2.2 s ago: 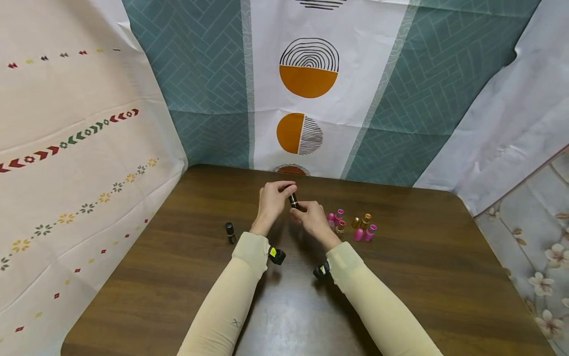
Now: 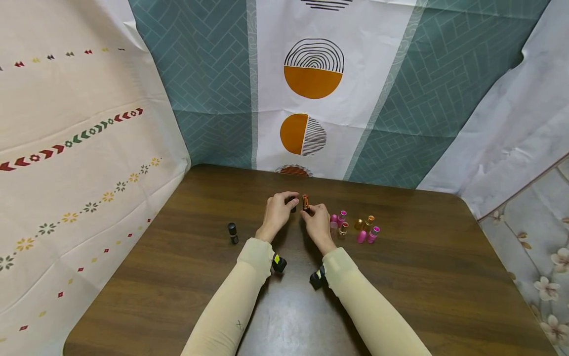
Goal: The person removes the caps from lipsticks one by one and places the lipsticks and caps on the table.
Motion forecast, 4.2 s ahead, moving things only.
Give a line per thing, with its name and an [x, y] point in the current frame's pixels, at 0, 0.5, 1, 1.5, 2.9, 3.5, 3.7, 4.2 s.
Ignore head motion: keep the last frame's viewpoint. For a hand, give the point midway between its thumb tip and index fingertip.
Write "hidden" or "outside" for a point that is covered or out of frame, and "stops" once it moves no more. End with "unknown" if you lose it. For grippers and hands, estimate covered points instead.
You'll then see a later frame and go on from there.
left hand: [296, 196] [297, 200] [298, 203] [298, 205] [276, 192] [254, 202] [248, 207] [236, 226]
right hand: [301, 209] [302, 212] [301, 214] [304, 213] [300, 194] [282, 198] [274, 204] [262, 221]

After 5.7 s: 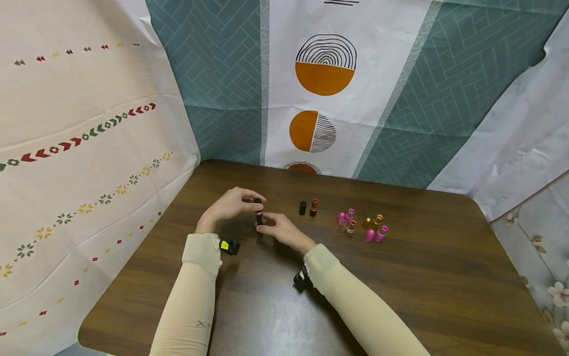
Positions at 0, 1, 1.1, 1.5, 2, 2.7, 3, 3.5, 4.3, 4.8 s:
black and pink lipstick: [260, 220] [284, 212] [287, 210] [296, 207] [307, 204] [317, 205] [320, 204] [319, 208] [316, 217] [315, 222]
black lipstick cap: [258, 206] [284, 201] [288, 200] [296, 198] [309, 194] [316, 190] [313, 188] [311, 193] [300, 211] [300, 218]
left hand: [261, 204] [288, 196] [291, 195] [299, 192] [312, 188] [320, 181] [317, 179] [314, 185] [303, 209] [303, 219]
right hand: [254, 222] [276, 216] [279, 215] [289, 212] [299, 208] [308, 211] [310, 210] [309, 214] [308, 222] [308, 227]

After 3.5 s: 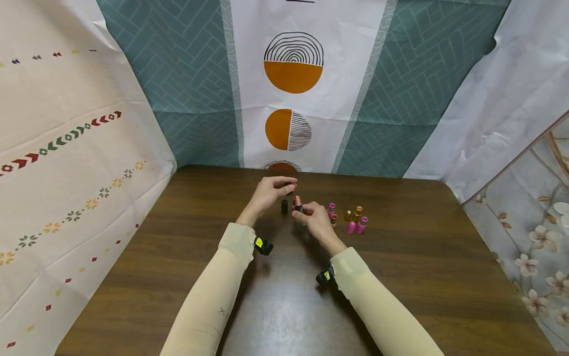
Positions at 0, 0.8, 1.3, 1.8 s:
black and pink lipstick: [299, 206] [297, 214] [297, 220] [297, 220]
black lipstick cap: [290, 191] [281, 210] [282, 217] [282, 219]
left hand: [293, 183] [284, 208] [285, 218] [285, 222]
right hand: [290, 212] [290, 220] [291, 225] [291, 226]

